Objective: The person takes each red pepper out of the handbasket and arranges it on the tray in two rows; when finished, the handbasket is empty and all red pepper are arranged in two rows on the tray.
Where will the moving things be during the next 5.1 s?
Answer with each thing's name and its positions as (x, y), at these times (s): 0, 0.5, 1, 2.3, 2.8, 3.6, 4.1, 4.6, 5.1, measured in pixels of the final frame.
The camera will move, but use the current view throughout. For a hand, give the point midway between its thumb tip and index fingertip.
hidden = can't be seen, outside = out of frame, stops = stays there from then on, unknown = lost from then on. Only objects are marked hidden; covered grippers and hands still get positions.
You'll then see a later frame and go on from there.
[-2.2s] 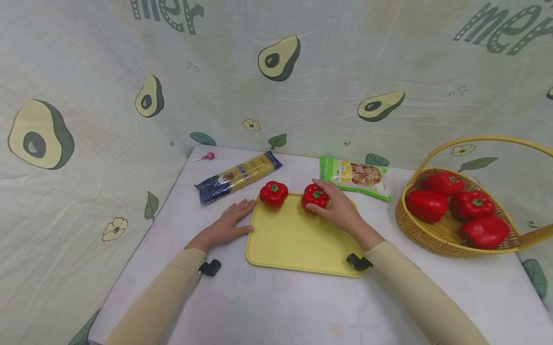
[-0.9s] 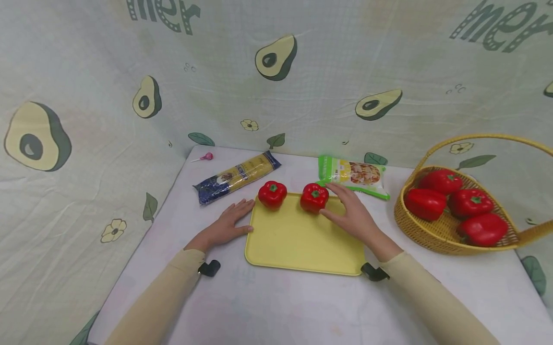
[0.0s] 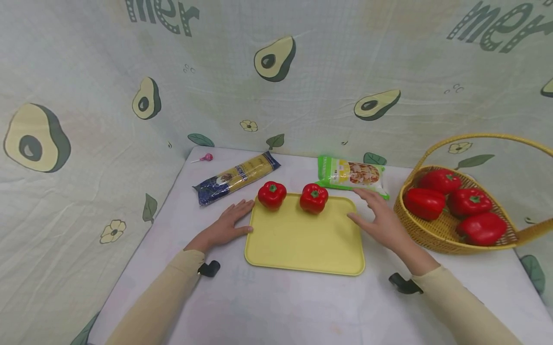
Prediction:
right hand: (354, 203) (376, 202) (399, 198) (433, 186) (431, 190) (430, 199) (432, 202) stops

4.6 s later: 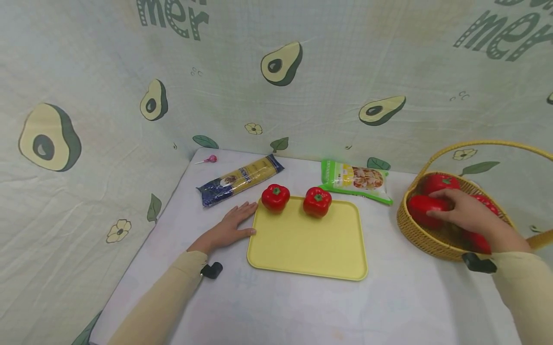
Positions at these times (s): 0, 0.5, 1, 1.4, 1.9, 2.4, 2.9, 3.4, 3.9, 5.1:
red bell pepper: (428, 211) (431, 211) (435, 213) (434, 211) (433, 209) (432, 209) (434, 208) (437, 206) (441, 207) (435, 211)

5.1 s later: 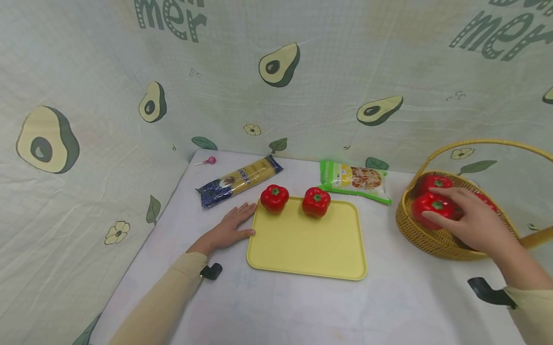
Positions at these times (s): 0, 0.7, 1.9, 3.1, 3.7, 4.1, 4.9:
red bell pepper: (433, 210) (423, 213) (386, 219) (357, 210) (352, 209) stops
right hand: (435, 206) (423, 207) (386, 215) (356, 206) (351, 205) (352, 202) (357, 200)

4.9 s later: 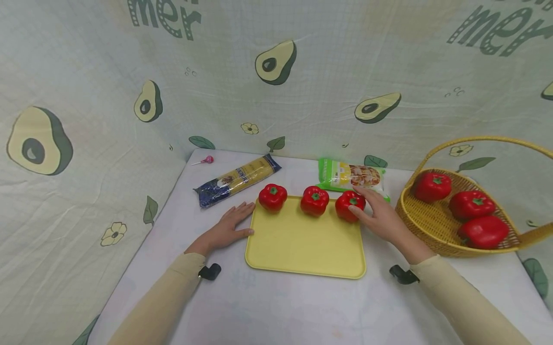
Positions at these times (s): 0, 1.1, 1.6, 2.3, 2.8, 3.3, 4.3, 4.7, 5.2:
right hand: (355, 199) (382, 198) (411, 190) (439, 177) (444, 170) (438, 174) (435, 182) stops

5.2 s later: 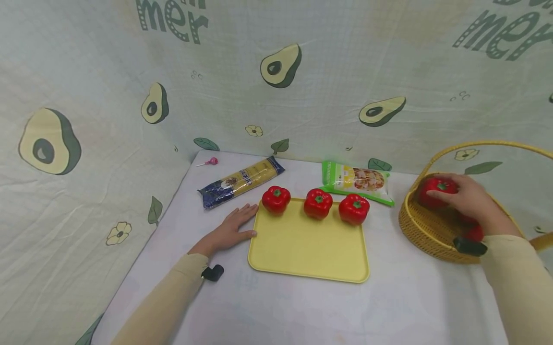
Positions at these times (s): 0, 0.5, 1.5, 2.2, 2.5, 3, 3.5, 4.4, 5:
red bell pepper: (438, 193) (443, 194) (444, 202) (447, 209) (445, 213) (430, 215) (403, 229) (373, 236) (351, 237)
right hand: (442, 184) (446, 186) (445, 196) (448, 203) (447, 206) (429, 211) (401, 226) (368, 236) (345, 238)

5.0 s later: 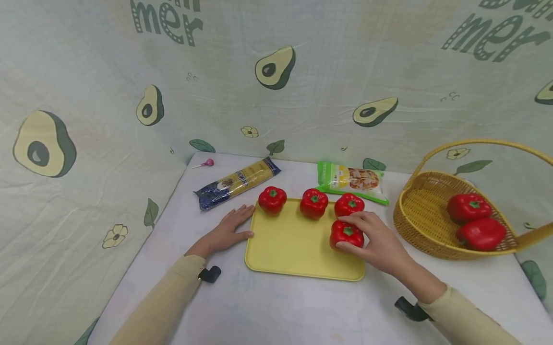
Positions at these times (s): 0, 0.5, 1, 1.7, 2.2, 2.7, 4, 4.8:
red bell pepper: (347, 236) (328, 234) (313, 231) (287, 229) (272, 230) stops
right hand: (341, 237) (322, 236) (305, 233) (279, 230) (265, 232) (262, 233) (277, 231) (296, 230)

